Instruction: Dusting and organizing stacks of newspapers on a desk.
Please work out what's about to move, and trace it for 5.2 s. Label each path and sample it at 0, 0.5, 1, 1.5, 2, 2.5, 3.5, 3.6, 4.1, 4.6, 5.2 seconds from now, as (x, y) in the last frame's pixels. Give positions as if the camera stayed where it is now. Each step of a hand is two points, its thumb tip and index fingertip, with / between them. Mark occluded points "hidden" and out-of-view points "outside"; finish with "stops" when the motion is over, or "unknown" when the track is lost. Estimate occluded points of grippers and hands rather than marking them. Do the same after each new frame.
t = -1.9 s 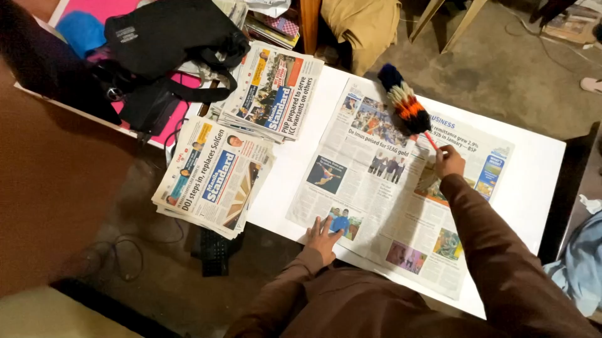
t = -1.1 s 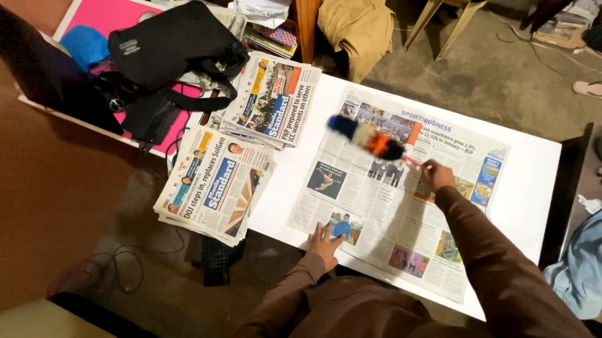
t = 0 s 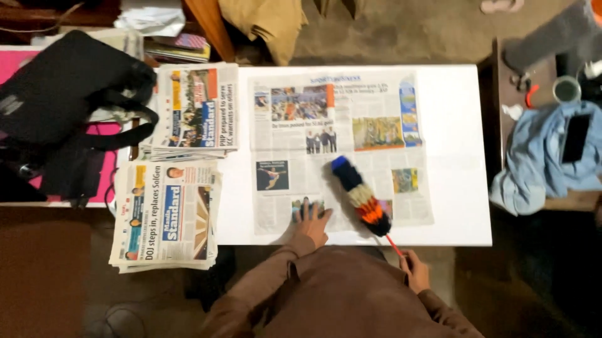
multicolored yarn duster with red handle: (371, 210) (440, 217) (434, 177) (424, 167) (409, 156) (417, 98) (433, 90) (404, 123) (425, 179) (389, 216) (381, 213)
left hand: (321, 234)/(330, 210) (325, 239)/(348, 216) (325, 243)/(346, 217) (325, 240)/(348, 219) (331, 243)/(347, 216) (341, 237)/(350, 207) (339, 237)/(348, 207) (338, 236)/(347, 207) (335, 234)/(347, 208) (331, 235)/(345, 210) (331, 242)/(352, 216)
right hand: (403, 255)/(403, 249) (427, 272)/(427, 270) (423, 232)/(426, 230) (422, 220)/(424, 218) (422, 206)/(424, 203) (424, 148)/(424, 146) (439, 144)/(441, 142) (422, 178)/(422, 176) (424, 236)/(425, 231) (395, 276)/(398, 270) (405, 267)/(408, 262)

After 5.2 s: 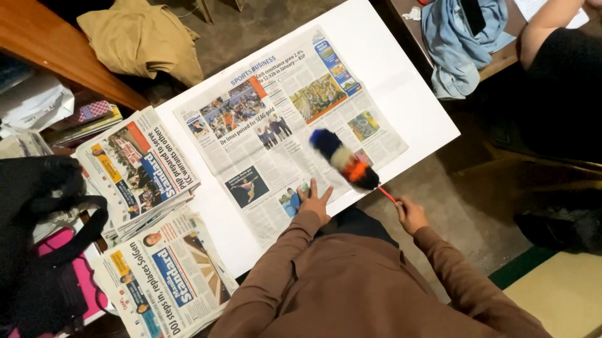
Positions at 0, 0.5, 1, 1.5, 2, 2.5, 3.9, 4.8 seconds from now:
multicolored yarn duster with red handle: (355, 170) (377, 99) (386, 90) (384, 95) (397, 93) (400, 92) (351, 124) (351, 124)
open newspaper: (290, 132) (290, 132) (290, 132) (290, 132) (301, 140) (304, 139) (289, 146) (290, 145)
left hand: (328, 219)/(332, 186) (326, 204)/(323, 186) (388, 179)/(393, 160) (396, 160)/(395, 144) (398, 147)/(392, 139) (394, 145)/(388, 136) (288, 176)/(286, 175) (261, 257)/(261, 258)
right hand: (400, 200)/(400, 195) (403, 144)/(405, 141) (406, 141)/(407, 132) (398, 143)/(395, 141) (408, 137)/(400, 142) (405, 128)/(404, 142) (380, 154)/(377, 148) (378, 156)/(377, 152)

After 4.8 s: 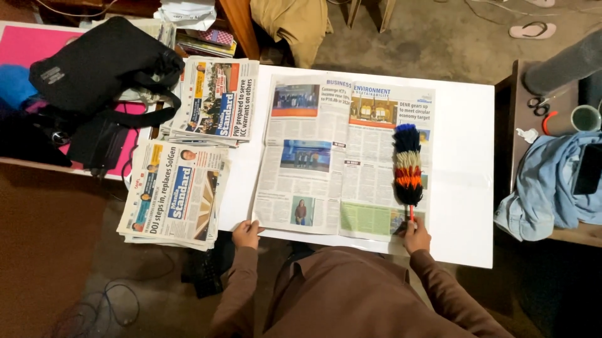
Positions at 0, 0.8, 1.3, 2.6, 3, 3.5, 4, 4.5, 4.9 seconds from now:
multicolored yarn duster with red handle: (408, 177) (338, 168) (309, 164) (326, 126) (311, 148) (309, 127) (357, 106) (369, 148) (363, 188)
left hand: (257, 220)/(257, 222) (314, 239)/(323, 225) (313, 236)/(316, 217) (306, 232)/(304, 206) (306, 232)/(303, 207) (308, 233)/(306, 208) (309, 233)/(308, 206) (308, 220)/(306, 202) (324, 221)/(333, 197)
right hand: (410, 220)/(413, 217) (383, 180)/(381, 176) (352, 169)/(353, 167) (367, 128)/(370, 127) (349, 135)/(356, 133) (355, 137)/(358, 135) (392, 132)/(397, 132) (399, 189)/(397, 188) (391, 229)/(392, 225)

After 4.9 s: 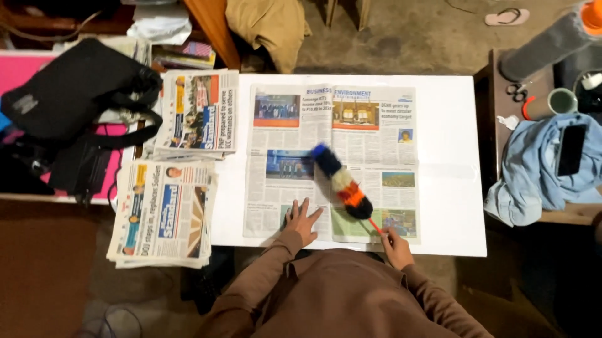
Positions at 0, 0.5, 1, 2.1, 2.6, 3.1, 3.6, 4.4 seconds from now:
multicolored yarn duster with red handle: (351, 195) (379, 210) (386, 220) (384, 222) (420, 212) (418, 162) (389, 113) (454, 167)
left hand: (314, 233)/(322, 207) (315, 237)/(324, 211) (313, 238)/(326, 213) (321, 251)/(343, 234) (332, 256)/(345, 235) (336, 251)/(344, 237) (346, 252)/(349, 241) (356, 244)/(360, 233)
right hand: (382, 235)/(382, 230) (403, 256)/(404, 250) (405, 268)/(408, 263) (388, 275)/(391, 273) (420, 261)/(422, 257) (425, 207)/(426, 206) (404, 157)/(405, 154) (452, 222)/(465, 214)

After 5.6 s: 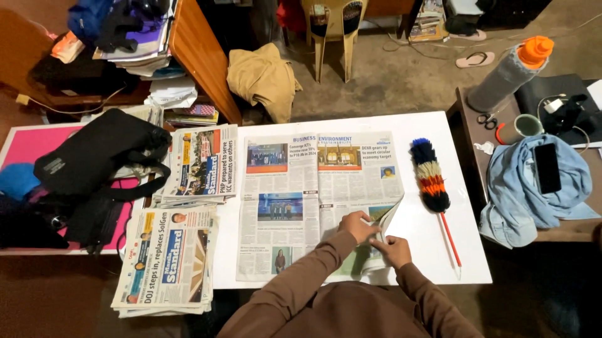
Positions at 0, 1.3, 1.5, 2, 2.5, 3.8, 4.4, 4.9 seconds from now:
multicolored yarn duster with red handle: (433, 186) (433, 186) (433, 186) (433, 186) (433, 186) (433, 186) (431, 182) (431, 169)
left hand: (379, 231)/(368, 224) (378, 224)/(368, 218) (381, 227)/(370, 218) (379, 225)/(373, 218) (354, 217)/(352, 209) (240, 237)/(226, 241) (297, 219)/(289, 199) (339, 210)/(331, 185)
right hand: (371, 241)/(378, 250) (372, 231)/(378, 242) (374, 234)/(372, 241) (378, 232)/(373, 233) (393, 226)/(390, 233) (404, 249)/(407, 257) (439, 232)/(457, 222) (446, 210)/(443, 207)

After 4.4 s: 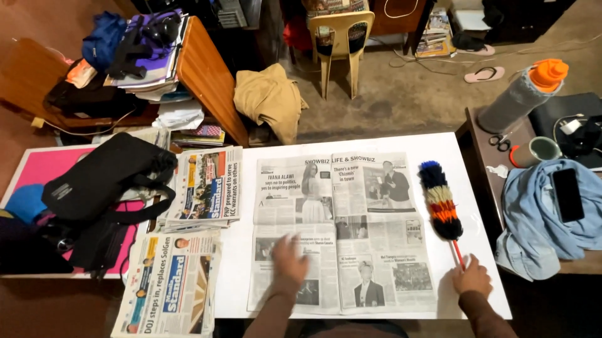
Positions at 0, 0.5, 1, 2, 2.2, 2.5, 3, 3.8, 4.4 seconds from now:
multicolored yarn duster with red handle: (443, 211) (443, 199) (392, 213) (316, 252) (321, 202) (299, 282) (295, 190) (281, 172) (323, 213)
left hand: (306, 255)/(298, 234) (350, 245)/(340, 220) (355, 291)/(348, 264) (287, 331)/(291, 312) (288, 337)/(293, 317) (272, 327)/(260, 311) (270, 332)/(255, 305) (283, 322)/(276, 297) (270, 319)/(265, 304)
right hand: (455, 267)/(473, 257) (462, 247)/(459, 242) (421, 252)/(421, 251) (353, 252)/(348, 246) (349, 222)/(350, 218) (332, 266)/(329, 263) (325, 200)/(326, 198) (308, 193)/(311, 195) (357, 235)/(357, 231)

